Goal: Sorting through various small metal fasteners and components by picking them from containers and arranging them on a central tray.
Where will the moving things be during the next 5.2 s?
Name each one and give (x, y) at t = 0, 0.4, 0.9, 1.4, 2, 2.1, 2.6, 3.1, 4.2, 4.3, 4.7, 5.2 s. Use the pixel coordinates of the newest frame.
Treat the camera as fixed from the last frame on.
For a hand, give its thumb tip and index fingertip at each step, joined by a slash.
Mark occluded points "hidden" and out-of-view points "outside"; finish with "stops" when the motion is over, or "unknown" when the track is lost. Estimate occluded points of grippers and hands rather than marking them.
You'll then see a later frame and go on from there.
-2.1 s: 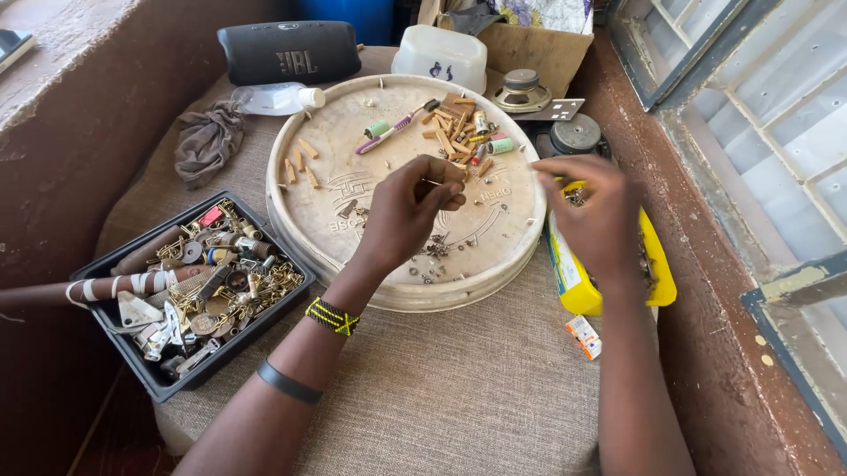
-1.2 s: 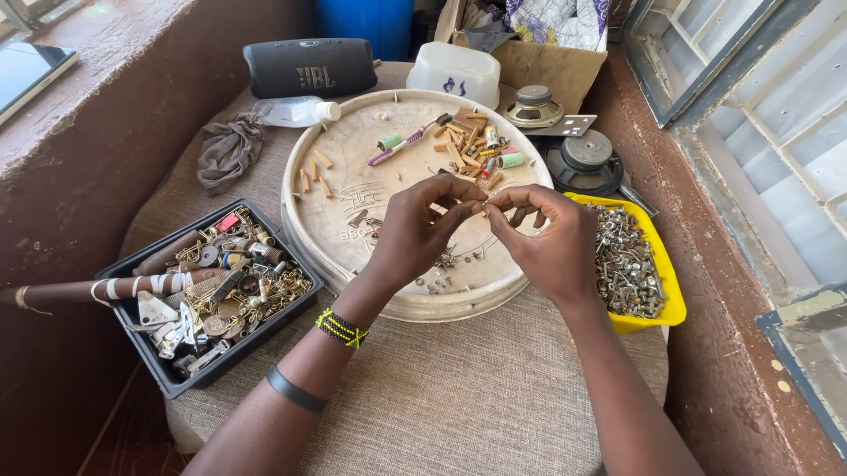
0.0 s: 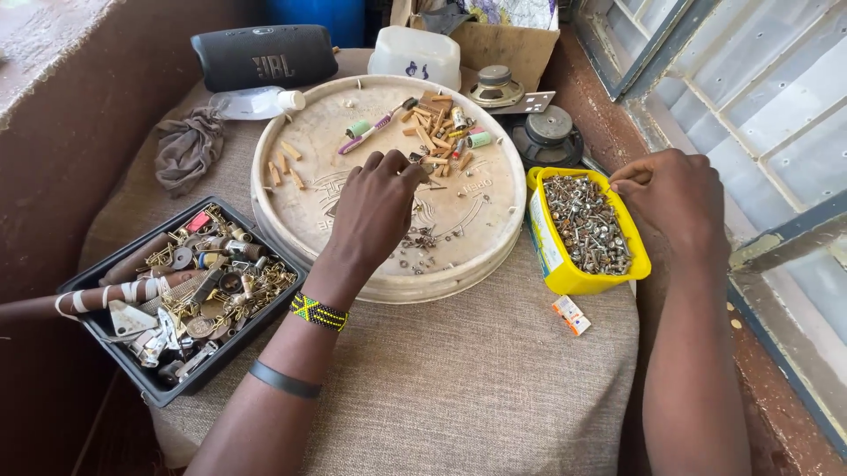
green thread spool: (479, 139) (479, 139) (479, 139) (479, 139) (479, 139) (479, 139) (479, 139) hidden (395, 126) (386, 123) stops
pile of wooden pegs: (431, 127) (431, 127) (431, 127) (431, 127) (431, 127) (431, 127) (431, 127) (429, 130) (384, 118) stops
left hand: (407, 184)/(424, 174) (391, 179)/(419, 167) (432, 220)/(436, 218) (455, 234)/(447, 227) (455, 200)/(453, 197) (455, 213)/(457, 203) (457, 229)/(461, 228) (454, 230)/(456, 227) (450, 237)/(454, 227) (450, 237)/(452, 230) (450, 236)/(458, 226) (450, 234)/(460, 228)
right hand: (616, 186)/(615, 182) (597, 168)/(597, 163) (468, 225)/(458, 225) (456, 229)/(458, 230) (526, 157)/(526, 153) (561, 141)/(564, 137) (594, 179)/(600, 171) (443, 173)/(462, 132) (480, 138)/(451, 126) (482, 136)/(454, 126) (488, 159)/(458, 168) (491, 195)/(465, 207)

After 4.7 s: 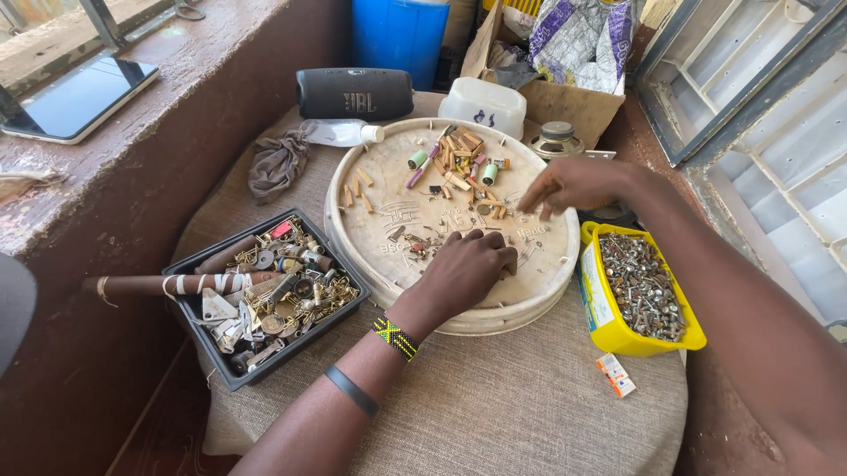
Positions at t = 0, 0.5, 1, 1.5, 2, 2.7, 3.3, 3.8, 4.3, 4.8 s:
green thread spool: (490, 172) (490, 172) (490, 172) (490, 172) (490, 172) (490, 172) (490, 172) (490, 172) (490, 172) (449, 157)
pile of wooden pegs: (459, 161) (459, 161) (459, 161) (459, 161) (459, 161) (459, 161) (459, 161) (459, 161) (459, 161) (446, 148)
left hand: (501, 275)/(510, 265) (501, 272)/(511, 268) (457, 225)/(469, 212) (450, 244)/(487, 224) (446, 234)/(450, 216) (441, 242)/(448, 228) (428, 224)/(429, 221) (439, 259)/(434, 245) (440, 256)/(447, 246) (451, 263)/(457, 257)
right hand: (548, 207)/(517, 212) (548, 241)/(520, 248) (567, 257)/(539, 251) (513, 221)/(495, 212) (518, 232)/(497, 202) (516, 212)/(476, 196) (510, 220)/(482, 225) (503, 203)/(458, 180) (499, 212)/(457, 190) (484, 186)/(458, 175)

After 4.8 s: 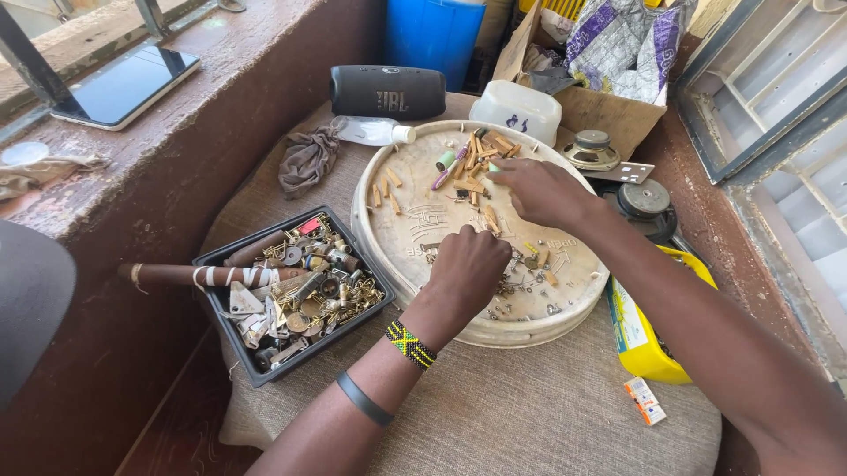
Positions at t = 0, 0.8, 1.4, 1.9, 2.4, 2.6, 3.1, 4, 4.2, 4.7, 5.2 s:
green thread spool: (495, 167) hidden hidden hidden hidden hidden hidden (540, 188) (534, 188) (538, 195) (538, 195)
left hand: (481, 273)/(487, 267) (477, 270)/(481, 262) (477, 267)/(480, 260) (477, 267)/(479, 259) (479, 265)/(479, 256) (480, 265)/(479, 256) (481, 267)/(482, 258) (478, 256)/(473, 258) (475, 255)/(470, 259) (473, 253)/(469, 254) (470, 257)/(468, 252)
right hand: (519, 195)/(491, 182) (516, 190)/(489, 169) (520, 182)/(484, 177) (528, 192)/(506, 194) (497, 182)/(480, 182) (491, 191)/(469, 190) (486, 200)/(458, 207) (555, 189)/(517, 174) (548, 189)/(511, 168) (551, 184)/(524, 144) (554, 170)/(524, 139)

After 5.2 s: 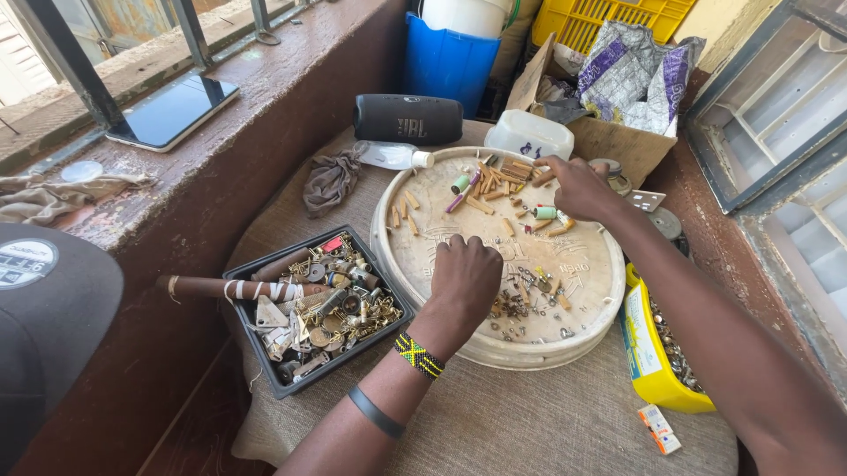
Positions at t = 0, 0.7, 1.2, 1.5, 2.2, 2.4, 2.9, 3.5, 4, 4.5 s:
green thread spool: (545, 212) (545, 212) (577, 232) (575, 202) (537, 207) (525, 209) stops
pile of small metal fasteners: (516, 301) (516, 301) (516, 301) (516, 301) (516, 301) (516, 301) (523, 315) (510, 325) stops
left hand: (481, 276)/(479, 272) (479, 278)/(477, 268) (484, 286)/(485, 275) (484, 280)/(487, 284) (479, 297)/(483, 293) (478, 288)/(486, 278) (484, 303)/(511, 260) (497, 291)/(501, 292) (471, 272)/(478, 269) (470, 278)/(477, 253)
right hand: (564, 194)/(536, 165) (565, 195)/(535, 172) (565, 242)/(539, 219) (557, 215)/(540, 201) (543, 219)/(530, 211) (545, 256)/(511, 235) (535, 323)/(509, 288) (551, 250)/(518, 248) (551, 232)/(520, 221) (533, 259)/(494, 245)

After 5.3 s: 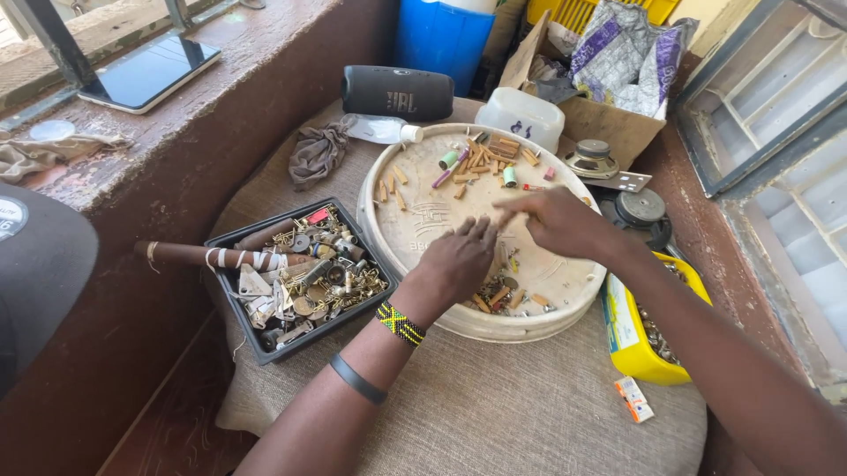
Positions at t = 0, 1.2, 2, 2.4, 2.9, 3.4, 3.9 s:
left hand: (471, 263)/(492, 231) (417, 257)/(421, 262) (439, 274)/(443, 260) (459, 265)/(469, 249) (492, 312)/(491, 267) (487, 288)/(493, 256) (483, 286)/(486, 252)
right hand: (532, 219)/(498, 224) (623, 277)/(588, 263) (556, 262)/(520, 236) (548, 284)/(508, 263) (530, 307)/(512, 288) (545, 304)/(535, 291) (516, 308)/(508, 281)

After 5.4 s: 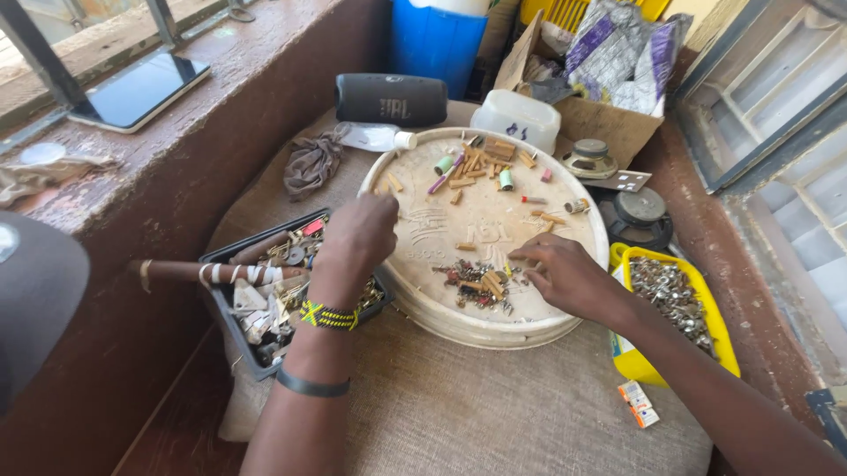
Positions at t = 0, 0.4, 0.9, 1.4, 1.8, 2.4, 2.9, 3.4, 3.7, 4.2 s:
purple toothbrush: (453, 167) (453, 167) (453, 167) (462, 163) (473, 177) stops
green thread spool: (443, 164) (443, 164) (443, 164) (449, 169) (466, 156) stops
left hand: (397, 242)/(389, 229) (351, 194)/(356, 183) (372, 200)/(380, 185) (366, 172)/(383, 141) (403, 198)/(415, 187) (424, 221)/(431, 211) (430, 231)/(436, 216) (417, 244)/(422, 240) (411, 239)/(415, 234) (416, 251)/(423, 250)
right hand: (528, 276)/(514, 259) (497, 253)/(474, 248) (477, 211)/(454, 205) (428, 201)/(405, 180) (532, 217)/(484, 189) (568, 203)/(556, 210) (549, 223)/(533, 221) (509, 239)/(491, 238) (503, 168)/(494, 162) (503, 311)/(479, 278)

